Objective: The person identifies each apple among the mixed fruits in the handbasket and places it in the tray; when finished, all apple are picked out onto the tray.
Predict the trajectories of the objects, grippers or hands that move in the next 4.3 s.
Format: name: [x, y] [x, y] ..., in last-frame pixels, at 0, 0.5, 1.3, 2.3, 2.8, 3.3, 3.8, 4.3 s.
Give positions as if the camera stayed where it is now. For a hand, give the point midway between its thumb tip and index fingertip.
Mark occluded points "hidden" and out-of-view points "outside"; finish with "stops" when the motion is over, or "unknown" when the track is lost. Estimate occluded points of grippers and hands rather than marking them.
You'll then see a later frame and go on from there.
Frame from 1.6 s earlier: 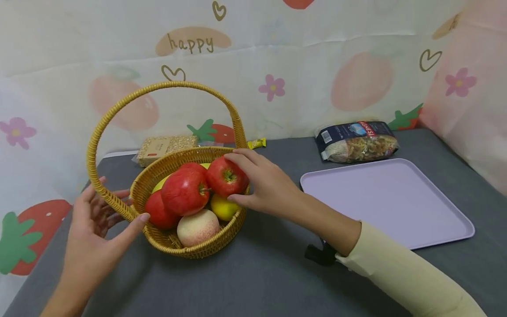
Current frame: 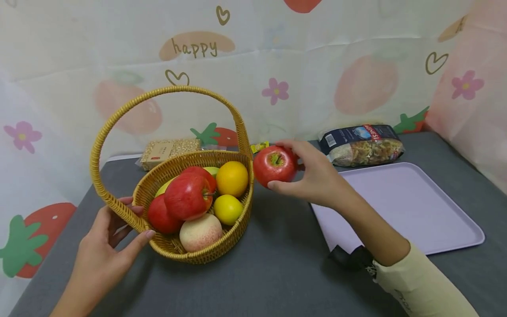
red apple: [275, 166] [313, 164] [327, 180] [324, 182] stops
red apple: [189, 196] [189, 196] [189, 196] [189, 196] [189, 196] [192, 195] [197, 199] [208, 199]
right hand: [268, 166] [305, 162] [316, 176] [281, 172] [202, 192] [195, 194] [203, 197] [210, 194]

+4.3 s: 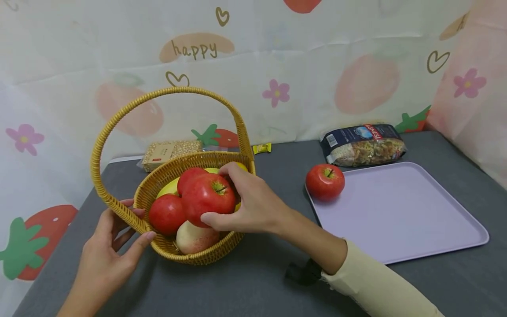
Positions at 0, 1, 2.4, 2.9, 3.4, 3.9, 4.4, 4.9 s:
red apple: [208, 200] [282, 184] [370, 189] [373, 206] [383, 187] [364, 174] [361, 177] [363, 178]
right hand: [210, 195] [277, 183] [361, 167] [360, 197] [361, 180] [352, 169] [345, 181] [323, 170]

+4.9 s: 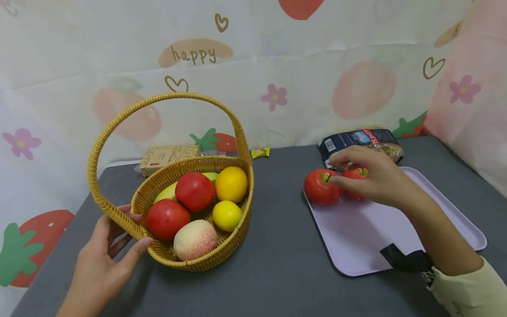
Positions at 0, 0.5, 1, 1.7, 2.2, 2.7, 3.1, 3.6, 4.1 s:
red apple: [195, 191] [195, 191] [192, 190] [177, 180] [181, 196] [194, 190] [215, 190] [266, 176] [317, 168]
right hand: [321, 174] [223, 184] [190, 185] [179, 183] [185, 200] [198, 199] [216, 198] [263, 185] [312, 175]

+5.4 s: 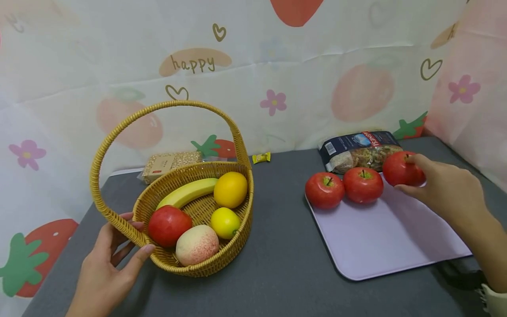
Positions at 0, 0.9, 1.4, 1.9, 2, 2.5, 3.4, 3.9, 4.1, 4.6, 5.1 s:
red apple: [170, 226] [170, 226] [170, 226] [170, 226] [170, 226] [168, 224] [173, 212] [197, 200] [209, 199] [244, 193] hidden
right hand: [391, 177] [369, 173] [254, 196] [193, 218] [187, 222] [174, 220] [174, 212] [199, 206] [210, 206] [243, 200] unknown

